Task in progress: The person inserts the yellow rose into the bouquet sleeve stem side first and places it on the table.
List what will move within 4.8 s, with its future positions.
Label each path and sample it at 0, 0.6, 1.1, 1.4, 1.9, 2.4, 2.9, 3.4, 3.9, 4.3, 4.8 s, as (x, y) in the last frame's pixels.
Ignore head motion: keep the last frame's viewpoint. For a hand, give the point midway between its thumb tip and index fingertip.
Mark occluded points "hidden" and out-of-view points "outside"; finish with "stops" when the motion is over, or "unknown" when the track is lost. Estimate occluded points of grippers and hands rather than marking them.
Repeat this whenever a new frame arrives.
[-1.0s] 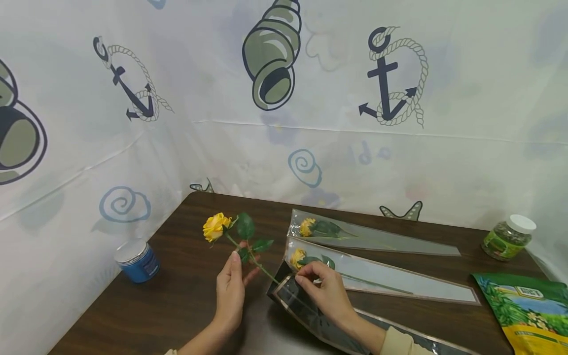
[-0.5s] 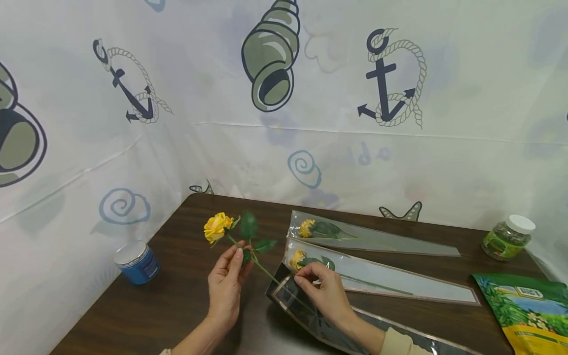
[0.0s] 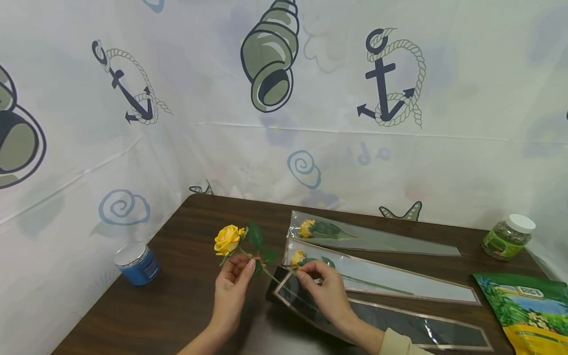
yellow rose with leafy stem: (247, 253) (257, 265) (266, 270) (262, 270) (270, 272) (280, 281) (288, 291) (305, 304) (306, 312) stops
left hand: (245, 259) (257, 272) (261, 272) (246, 260) (241, 258) (264, 273) (279, 290) (275, 303) (269, 309) (263, 317) (265, 301)
right hand: (290, 273) (291, 269) (290, 268) (289, 267) (289, 268) (289, 269) (284, 273) (304, 284) (343, 317) stops

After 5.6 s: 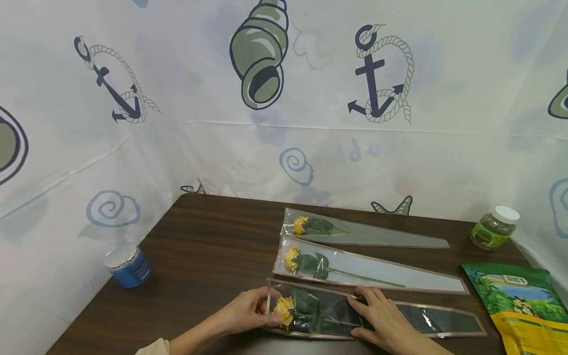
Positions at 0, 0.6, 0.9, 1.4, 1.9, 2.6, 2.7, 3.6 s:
left hand: (274, 310) (279, 321) (270, 322) (267, 325) (275, 318) (266, 299) (267, 303) (267, 324)

